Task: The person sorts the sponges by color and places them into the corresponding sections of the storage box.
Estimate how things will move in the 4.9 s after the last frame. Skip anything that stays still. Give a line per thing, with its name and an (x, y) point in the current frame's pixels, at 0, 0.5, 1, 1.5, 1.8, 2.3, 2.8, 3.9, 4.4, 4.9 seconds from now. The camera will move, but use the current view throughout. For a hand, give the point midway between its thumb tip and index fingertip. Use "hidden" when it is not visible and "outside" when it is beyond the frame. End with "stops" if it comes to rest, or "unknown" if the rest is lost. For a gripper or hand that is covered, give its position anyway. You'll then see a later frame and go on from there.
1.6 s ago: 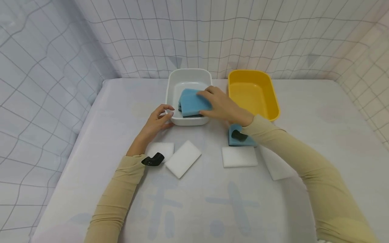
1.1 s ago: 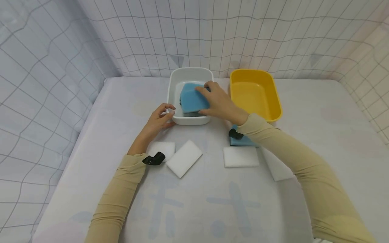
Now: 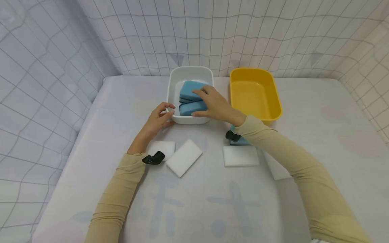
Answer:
right hand: (187, 104) (190, 102) (199, 105) (205, 107) (209, 109) (214, 116) (217, 127) (227, 137) stops

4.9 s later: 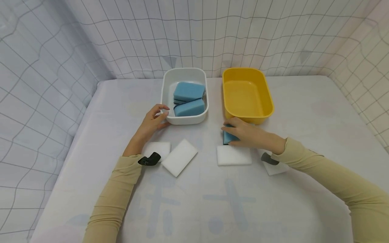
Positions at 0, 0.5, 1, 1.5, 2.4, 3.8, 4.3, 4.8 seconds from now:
blue sponge: (231, 136) (229, 136) (228, 132) (223, 128) (210, 122) (189, 113) (188, 107) (188, 103)
right hand: (219, 137) (217, 136) (214, 134) (210, 129) (196, 125) (173, 118) (171, 112) (171, 109)

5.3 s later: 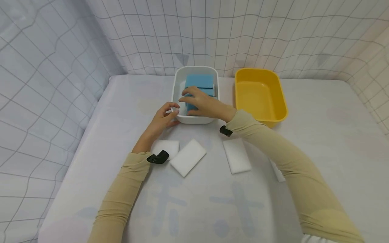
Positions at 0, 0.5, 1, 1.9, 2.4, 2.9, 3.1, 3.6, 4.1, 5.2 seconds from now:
left hand: (173, 108) (174, 109) (174, 109) (175, 108) (171, 106) (164, 110) (164, 118) (162, 129) (158, 139) (157, 154)
right hand: (178, 108) (181, 106) (184, 110) (202, 108) (224, 103) (255, 97) (267, 93) (284, 96) (288, 102) (279, 109)

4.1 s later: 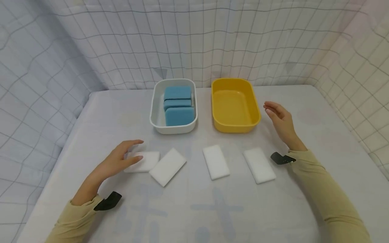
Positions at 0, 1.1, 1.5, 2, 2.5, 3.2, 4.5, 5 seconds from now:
white sponge: (143, 162) (143, 162) (144, 162) (144, 161) (141, 156) (138, 148) (157, 135) (168, 130)
left hand: (136, 149) (136, 164) (135, 164) (135, 162) (132, 159) (128, 151) (148, 138) (159, 133)
right hand: (259, 106) (251, 113) (249, 116) stops

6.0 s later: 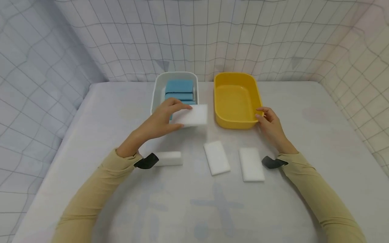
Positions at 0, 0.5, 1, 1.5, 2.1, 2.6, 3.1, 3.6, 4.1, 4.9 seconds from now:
white sponge: (190, 115) (203, 115) (214, 113) (223, 109) (231, 110) (236, 111) (241, 109) (241, 109) (241, 111) (235, 116)
left hand: (181, 118) (194, 116) (205, 115) (213, 111) (221, 112) (226, 112) (230, 111) stops

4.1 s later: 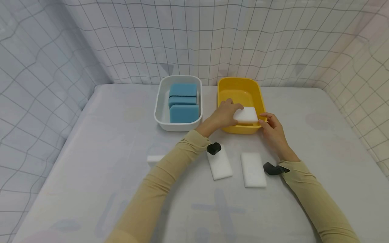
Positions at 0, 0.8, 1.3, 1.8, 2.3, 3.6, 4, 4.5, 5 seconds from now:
white sponge: (245, 115) (238, 120) stops
left hand: (234, 116) (235, 114) (234, 113) (232, 114) (231, 119) (218, 132) (208, 135) (187, 142) (163, 149)

